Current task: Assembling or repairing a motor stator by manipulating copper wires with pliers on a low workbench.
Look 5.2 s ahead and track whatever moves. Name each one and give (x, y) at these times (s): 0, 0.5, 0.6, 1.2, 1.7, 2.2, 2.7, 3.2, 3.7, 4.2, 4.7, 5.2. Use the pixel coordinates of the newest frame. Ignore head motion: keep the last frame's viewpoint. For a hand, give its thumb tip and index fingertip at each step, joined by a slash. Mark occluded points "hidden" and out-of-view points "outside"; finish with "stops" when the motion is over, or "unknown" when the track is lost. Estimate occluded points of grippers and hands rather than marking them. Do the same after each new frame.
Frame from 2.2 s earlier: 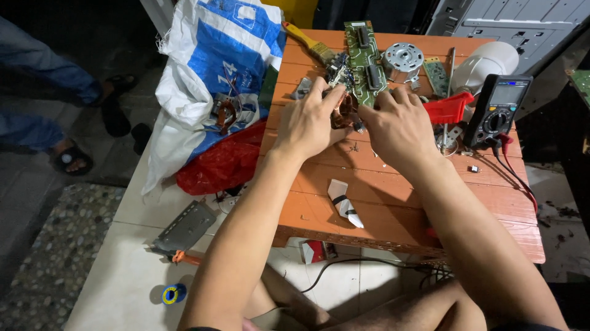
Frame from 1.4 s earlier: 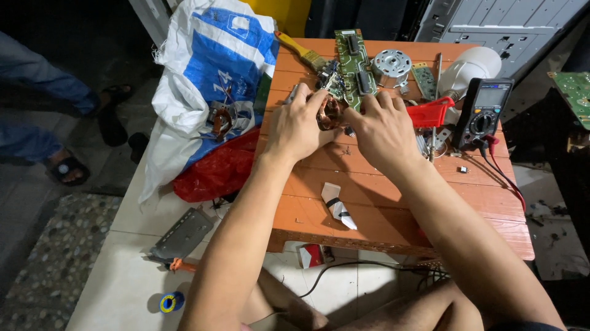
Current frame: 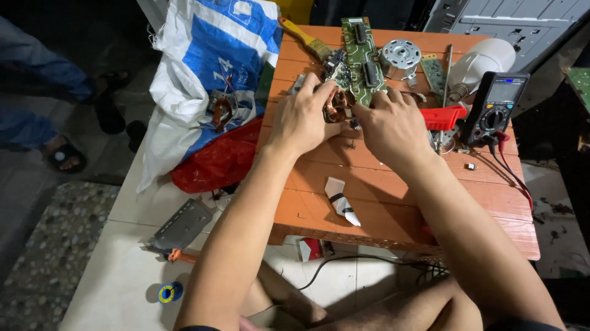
copper-wound motor stator: (336, 107) (336, 109) (334, 110) (337, 111) (341, 112) (344, 112) (345, 112) (345, 112) (340, 112) (337, 88) (335, 84) (337, 91)
red-handled utility knife: (425, 119) (427, 116) (429, 120) (432, 140) (431, 145) (430, 150) (430, 149) (432, 148) (432, 139) (404, 114) (371, 84) (369, 87)
left hand: (327, 106)/(336, 87) (349, 125)/(337, 89) (349, 129)/(334, 90) (346, 126)/(334, 91) (321, 106)/(334, 88) (321, 105)/(339, 87) (318, 108)/(338, 84) (323, 109)/(341, 83) (335, 125)/(339, 85) (370, 98)/(349, 66) (355, 86)/(343, 60) (362, 91)/(349, 69)
right hand: (362, 117)/(362, 116) (363, 113)/(360, 108) (360, 111)/(356, 102) (367, 119)/(364, 116) (370, 127)/(369, 117) (371, 127)/(369, 117) (376, 124)/(371, 116) (372, 124)/(371, 116) (356, 134)/(364, 119) (387, 84)/(386, 77) (378, 90)/(374, 88) (375, 93)/(372, 101)

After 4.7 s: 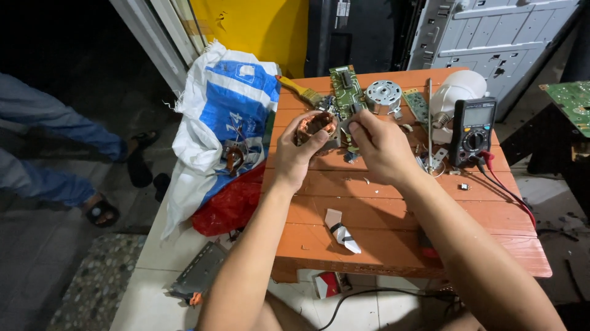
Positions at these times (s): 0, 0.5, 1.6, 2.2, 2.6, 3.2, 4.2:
copper-wound motor stator: (317, 129) (320, 134) (312, 135) (315, 137) (317, 139) (322, 145) (330, 153)
red-handled utility knife: (348, 125) (346, 128) (428, 159) (412, 152) (412, 149) (409, 146) (414, 151)
left hand: (332, 129)/(323, 108) (339, 132)/(329, 115) (334, 139)/(316, 115) (309, 123)/(317, 117) (321, 130)/(323, 121) (332, 138)/(328, 128) (325, 122)/(323, 130)
right hand: (354, 130)/(351, 128) (352, 132)/(351, 139) (365, 119)/(374, 120) (344, 141)/(349, 136) (334, 146)/(351, 144) (333, 153)/(351, 159) (346, 143)/(357, 143)

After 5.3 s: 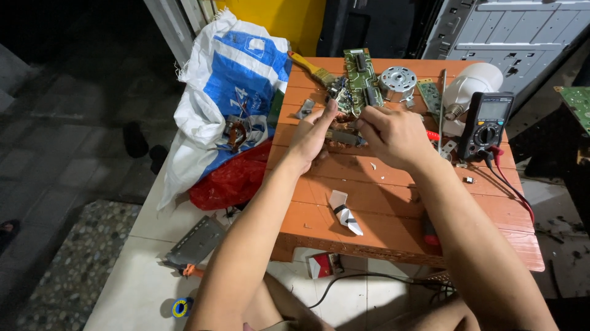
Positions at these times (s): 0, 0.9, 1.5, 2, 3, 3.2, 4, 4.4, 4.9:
copper-wound motor stator: (341, 132) (336, 126) (329, 109) (331, 110) (337, 115) (341, 116) (333, 123) (332, 126) (329, 127)
red-handled utility knife: (430, 135) (427, 139) (431, 142) (428, 142) (433, 145) (433, 145) (434, 144) (400, 139) (427, 153)
left hand: (337, 99)/(330, 110) (337, 101)/(333, 109) (344, 110)/(328, 89) (344, 111)/(329, 89) (362, 136)/(331, 91) (363, 135)/(340, 90) (346, 124)/(338, 109) (334, 125)/(334, 115) (331, 126)/(331, 115)
right hand: (362, 124)/(369, 126) (350, 134)/(366, 134) (363, 120)/(368, 115) (361, 126)/(367, 122) (375, 108)/(377, 101) (378, 107)/(373, 99) (369, 132)/(373, 125) (356, 146)/(362, 137) (358, 143)/(360, 142)

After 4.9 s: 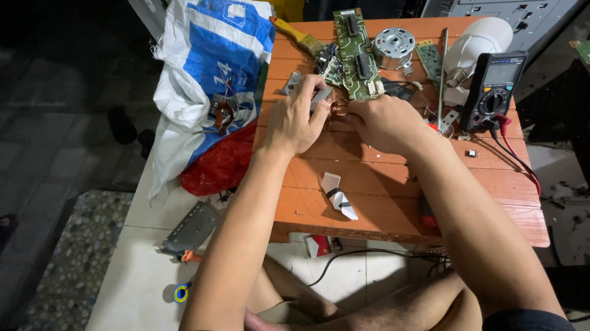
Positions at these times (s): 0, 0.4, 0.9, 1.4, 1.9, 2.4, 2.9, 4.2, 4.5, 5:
copper-wound motor stator: (322, 104) (323, 103) (320, 101) (318, 101) (321, 103) (320, 102) (307, 93) stops
red-handled utility knife: (431, 127) (431, 131) (390, 166) (384, 169) (373, 157) (384, 150) (349, 92) (385, 108) (424, 107) (428, 108)
left hand: (324, 103)/(323, 90) (326, 92)/(320, 83) (328, 85)/(318, 86) (320, 86)/(315, 92) (327, 88)/(320, 86) (305, 73)/(315, 83) (277, 71)/(294, 73) (269, 48)/(295, 58) (281, 59)/(299, 66) (282, 66)/(305, 71)
right hand: (354, 119)/(357, 118) (355, 115)/(357, 112) (352, 123)/(359, 119) (346, 120)/(357, 126) (347, 121)/(348, 122) (352, 99)/(346, 100) (356, 98)/(350, 86) (348, 105)/(343, 94) stops

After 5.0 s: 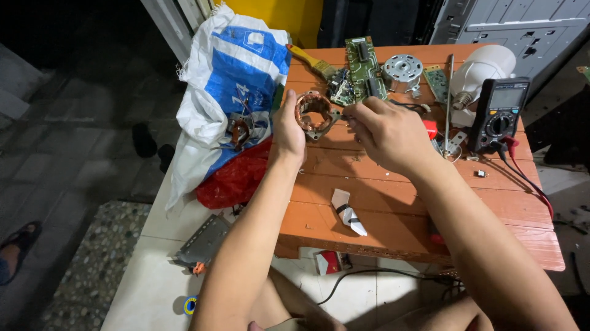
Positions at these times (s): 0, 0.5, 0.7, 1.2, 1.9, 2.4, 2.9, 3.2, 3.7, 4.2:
copper-wound motor stator: (314, 115) (312, 114) (316, 118) (320, 114) (318, 117) (317, 117) (320, 119) (324, 118) (324, 122) (322, 117)
red-handled utility knife: (427, 128) (419, 120) (429, 123) (392, 119) (345, 114) (343, 116) (401, 177) (339, 122) (430, 148) (429, 147)
left hand: (291, 89)/(313, 93) (290, 86)/(310, 97) (302, 91)/(314, 101) (300, 93)/(315, 89) (290, 96)/(315, 94) (294, 91)/(319, 92) (294, 98)/(316, 95) (299, 98)/(317, 94) (308, 104)/(316, 92) (322, 110)/(322, 92)
right hand: (352, 123)/(351, 115) (349, 125)/(348, 112) (359, 110)/(363, 106) (362, 110)/(360, 103) (353, 122)/(356, 117) (353, 122)/(355, 119) (349, 122)/(353, 128) (341, 124)/(350, 133) (355, 121)/(361, 119) (353, 126)/(361, 125)

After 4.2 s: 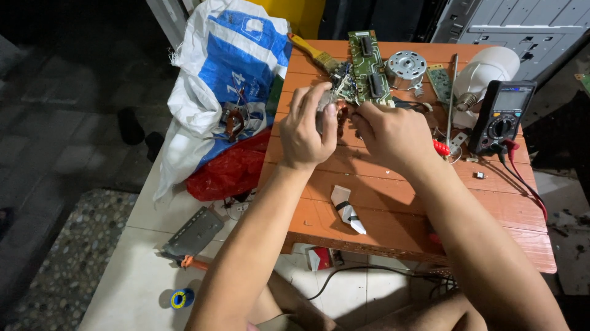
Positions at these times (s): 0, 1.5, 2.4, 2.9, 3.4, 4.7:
left hand: (332, 103)/(333, 84) (342, 104)/(338, 85) (329, 103)/(325, 82) (331, 102)/(327, 83) (339, 105)/(334, 85) (304, 82)/(318, 89)
right hand: (360, 121)/(368, 120) (363, 124)/(372, 128) (355, 130)/(368, 124) (356, 127)/(369, 120) (354, 124)/(371, 128) (369, 114)/(363, 108)

